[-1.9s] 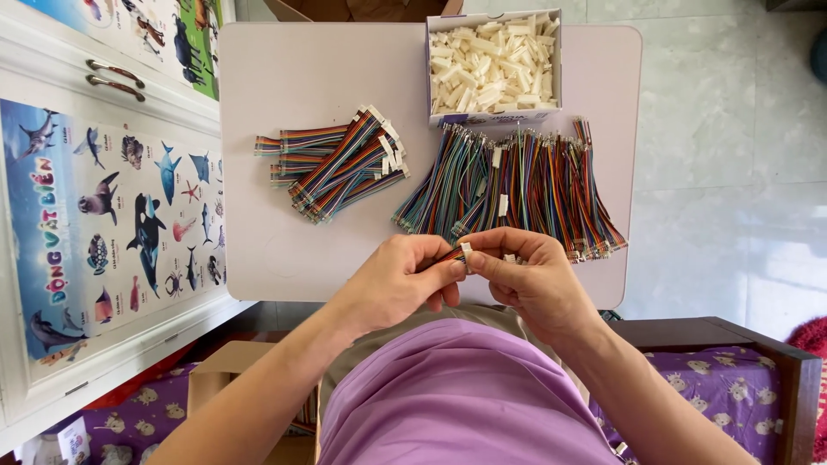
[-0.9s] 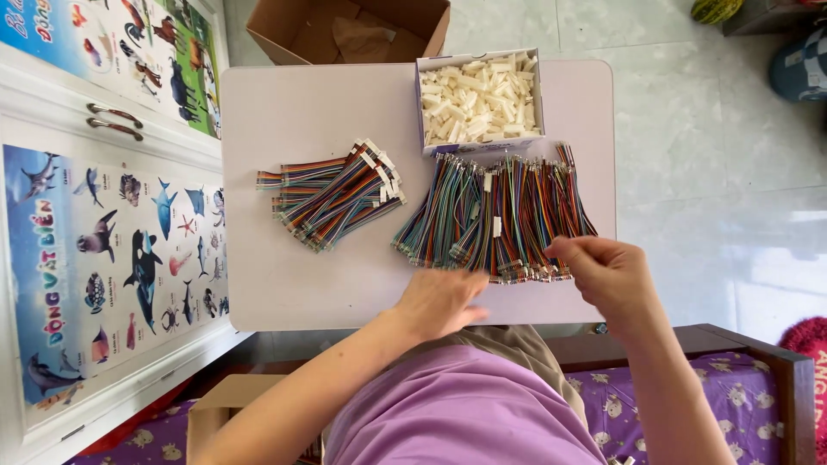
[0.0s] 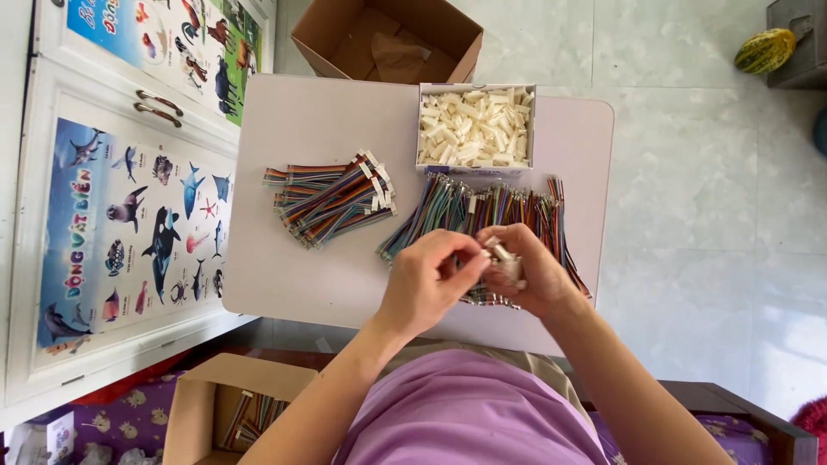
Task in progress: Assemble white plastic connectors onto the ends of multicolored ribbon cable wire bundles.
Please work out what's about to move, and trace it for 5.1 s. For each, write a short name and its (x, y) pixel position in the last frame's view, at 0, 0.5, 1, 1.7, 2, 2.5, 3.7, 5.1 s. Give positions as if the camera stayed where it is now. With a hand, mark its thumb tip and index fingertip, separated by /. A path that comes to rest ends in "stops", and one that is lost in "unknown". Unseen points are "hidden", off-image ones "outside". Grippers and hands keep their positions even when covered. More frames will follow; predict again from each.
multicolored ribbon cable: hidden hidden (466, 234) (443, 244) (458, 245) (447, 311) (432, 306) (417, 310)
handful of white plastic connectors: (504, 262) (522, 268) (519, 312) hidden hidden hidden hidden (535, 295)
left hand: (484, 260)/(475, 251) (456, 294)/(435, 279) (447, 272)/(449, 294) (442, 229)/(458, 228) (467, 259)/(480, 258) (480, 263)/(489, 267) (463, 251)/(478, 259) (473, 290)/(473, 301)
right hand: (496, 230)/(481, 245) (502, 230)/(491, 254) (478, 279)/(491, 301) (466, 309)/(470, 319) (468, 310)/(472, 324) (500, 231)/(476, 259) (482, 231)/(471, 240) (497, 274)/(479, 269)

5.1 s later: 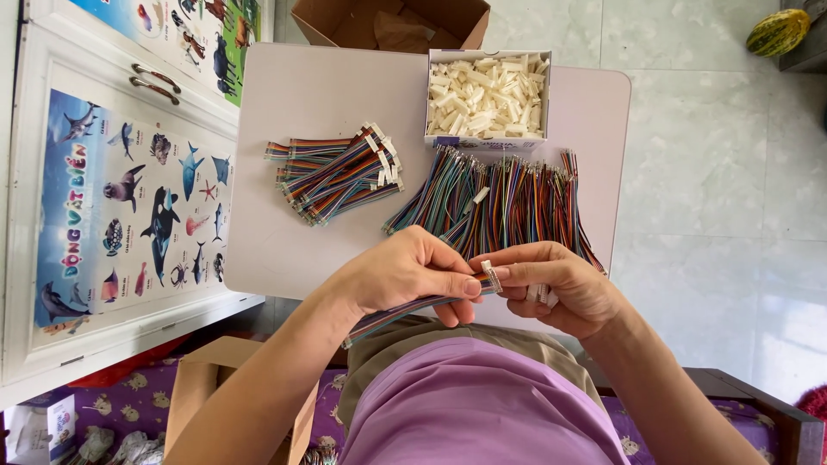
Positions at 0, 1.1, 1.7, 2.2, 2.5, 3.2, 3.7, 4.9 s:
multicolored ribbon cable: (416, 304) (410, 298) (411, 295) (415, 285) (417, 281) (415, 291) (367, 201) (358, 199)
handful of white plastic connectors: (540, 293) (541, 277) (523, 263) (513, 264) (517, 255) (511, 264) (556, 264) (532, 282)
white plastic connector: (491, 275) (487, 266) (480, 264) (474, 264) (477, 255) (471, 264) (410, 183) hidden
left hand: (475, 285)/(475, 297) (471, 279)/(469, 287) (475, 271)/(478, 284) (467, 270)/(458, 285) (465, 274)/(451, 286) (458, 282)/(455, 287) (404, 200)/(402, 196) (487, 269)/(503, 261)
right hand: (501, 270)/(482, 264) (501, 263)/(484, 252) (485, 269)/(480, 265) (478, 266)/(473, 264) (483, 255)/(475, 250) (480, 265)/(473, 257) (544, 216)/(525, 221) (495, 273)/(491, 289)

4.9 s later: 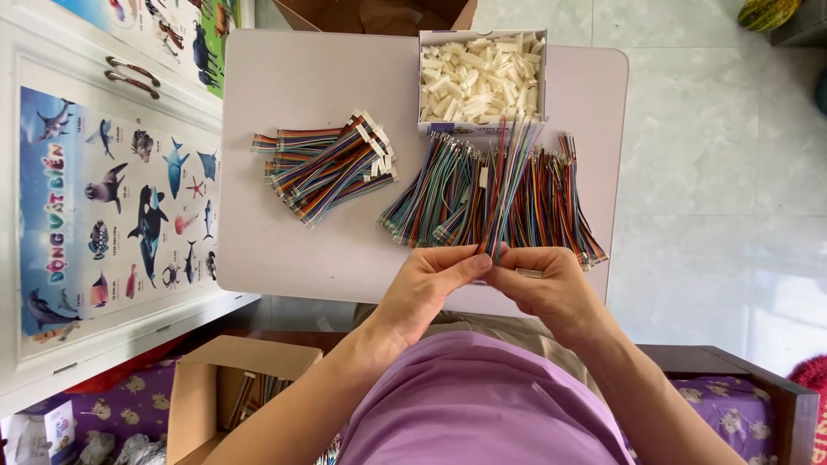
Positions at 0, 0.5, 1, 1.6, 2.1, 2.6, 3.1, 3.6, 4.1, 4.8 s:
multicolored ribbon cable: (505, 200) (461, 246) (457, 301) (456, 299) (441, 284) (428, 299) (424, 308) (418, 296) stops
handful of white plastic connectors: (530, 273) (514, 304) hidden hidden (527, 256) (521, 269) (539, 280) (542, 282) (544, 280) (543, 273)
left hand: (484, 262)/(500, 253) (456, 186)/(474, 185) (487, 245)/(499, 249) (486, 249)/(496, 256) (470, 236)/(483, 240) (470, 264)/(481, 270) (480, 283)/(482, 293) (474, 277)/(475, 291) (477, 276)/(476, 290) (479, 284)/(476, 291)
right hand: (492, 265)/(489, 281) (479, 312)/(490, 324) (505, 210)/(480, 231) (511, 210)/(482, 233) (525, 195)/(483, 201) (500, 251)/(489, 232) (501, 263)/(487, 264) (510, 264)/(495, 255) stops

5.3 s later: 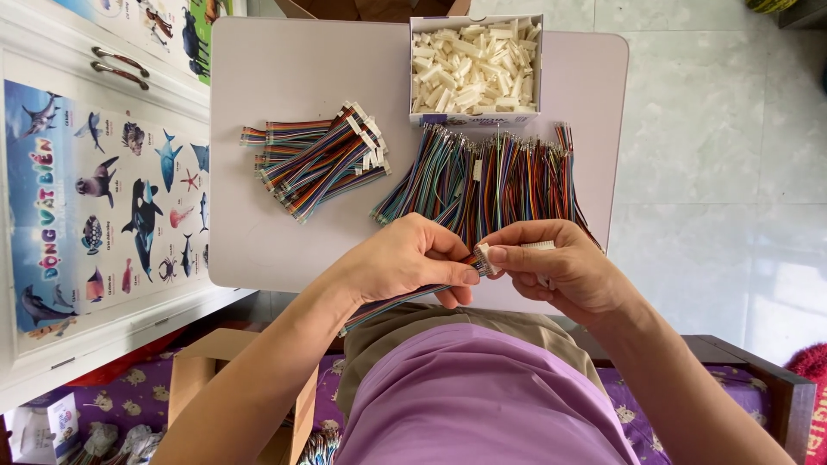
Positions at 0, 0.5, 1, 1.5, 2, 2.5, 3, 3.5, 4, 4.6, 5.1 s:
multicolored ribbon cable: (408, 293) (405, 289) (406, 278) (404, 263) (355, 194) (331, 169) stops
multicolored ribbon cable: hidden hidden hidden hidden hidden (483, 203) (474, 211) (446, 240) (455, 295) (445, 300) (436, 303)
handful of white plastic connectors: (539, 261) (519, 254) (518, 255) (518, 240) (548, 240) (574, 241) hidden hidden hidden (539, 265) (530, 260)
white plastic connector: (486, 258) (473, 256) (468, 258) (468, 245) (406, 167) hidden hidden hidden hidden hidden hidden
left hand: (477, 276)/(475, 282) (470, 266)/(465, 277) (456, 267)/(450, 280) (457, 255)/(446, 266) (401, 183)/(400, 179) (490, 260)/(492, 238) (475, 271)/(491, 248) (429, 179)/(448, 175) (487, 250)/(499, 251) (479, 254)/(492, 252) (478, 255)/(491, 251)
right hand: (498, 251)/(486, 247) (475, 261)/(473, 257) (473, 257)/(469, 251) (476, 244)/(470, 242) (521, 193)/(502, 205) (558, 190)/(535, 197) (492, 270)/(500, 293) (466, 313)/(480, 338) (501, 207)/(482, 231) (510, 211)/(486, 242) (495, 217)/(469, 236)

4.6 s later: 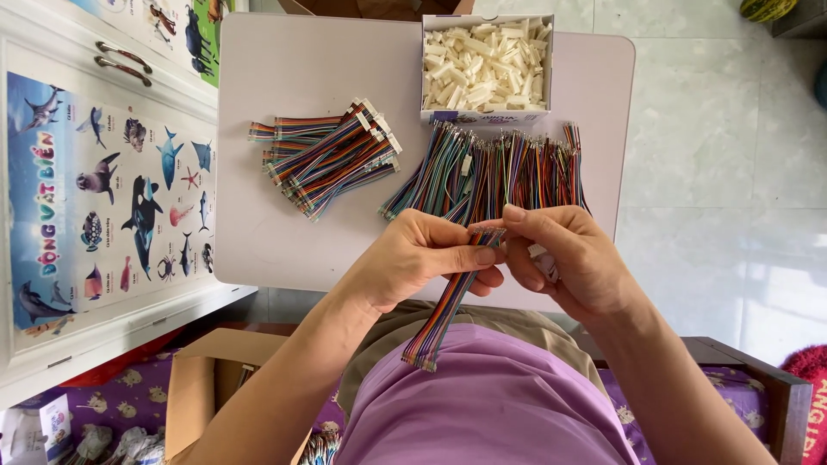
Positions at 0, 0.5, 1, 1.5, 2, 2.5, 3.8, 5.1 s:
multicolored ribbon cable: (451, 297) (442, 299) (443, 280) (433, 288) (430, 288) (428, 305) (417, 298) (412, 285)
handful of white plastic connectors: (545, 264) (536, 258) (527, 253) (520, 248) (513, 269) (519, 282) (548, 286) (527, 263)
white plastic connector: hidden hidden hidden hidden hidden hidden (495, 274) (481, 263)
left hand: (486, 251)/(498, 250) (485, 252)/(497, 249) (480, 231)/(492, 242) (471, 252)/(484, 259) (470, 253)/(483, 256) (468, 275)/(479, 281) (471, 287)/(471, 298) (468, 277)/(469, 283)
right hand: (518, 209)/(492, 239) (503, 215)/(475, 234) (492, 205)/(475, 214) (511, 217)/(486, 211) (496, 238)/(471, 228) (493, 257)/(477, 245) (510, 269)/(495, 262) (488, 270)/(483, 262)

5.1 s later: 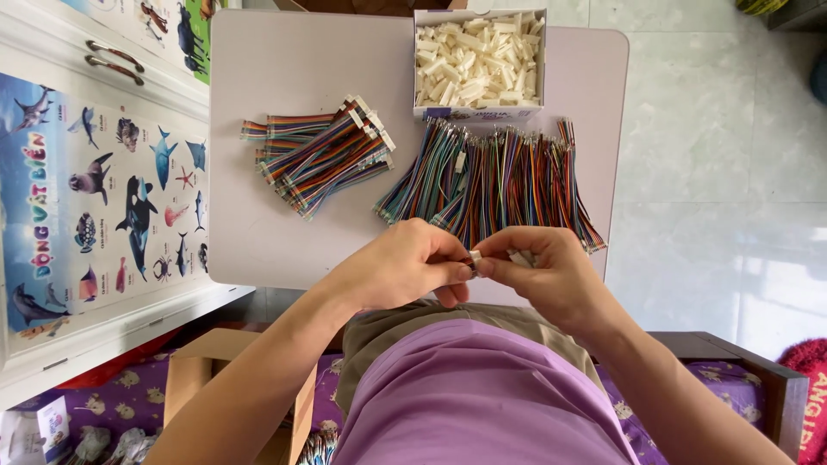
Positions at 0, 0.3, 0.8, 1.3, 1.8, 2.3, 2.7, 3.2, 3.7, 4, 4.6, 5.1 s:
multicolored ribbon cable: (407, 284) (406, 291) (400, 296) (404, 282) (412, 268) (391, 272) (384, 257) (344, 165) (330, 164) stops
multicolored ribbon cable: hidden hidden hidden hidden hidden hidden hidden hidden (466, 202) (446, 199) (492, 203) (461, 197)
handful of white plastic connectors: (522, 260) (526, 259) (520, 264) (513, 263) (520, 248) (540, 241) (556, 235) (574, 228) hidden hidden hidden hidden
white plastic connector: (476, 261) (477, 259) (471, 262) (471, 262) (477, 250) (468, 251) (465, 242) (384, 139) hidden hidden hidden hidden
left hand: (463, 275)/(465, 281) (457, 263)/(459, 277) (461, 272)/(462, 290) (458, 269)/(453, 283) (463, 265)/(454, 279) (453, 263)/(442, 265) (450, 260)/(441, 246) (387, 159)/(377, 147) (453, 254)/(436, 254) (463, 268)/(462, 265) (489, 259)/(506, 251) (474, 226)/(489, 212)
right hand: (483, 267)/(478, 259) (483, 265)/(476, 257) (477, 269)/(472, 263) (473, 267)/(471, 262) (487, 250)/(478, 245) (477, 248)/(469, 247) (478, 239)/(470, 241) (562, 179)/(535, 193) (473, 253)/(461, 265) (481, 256)/(476, 269) (510, 261)/(517, 274) (494, 265)/(501, 280)

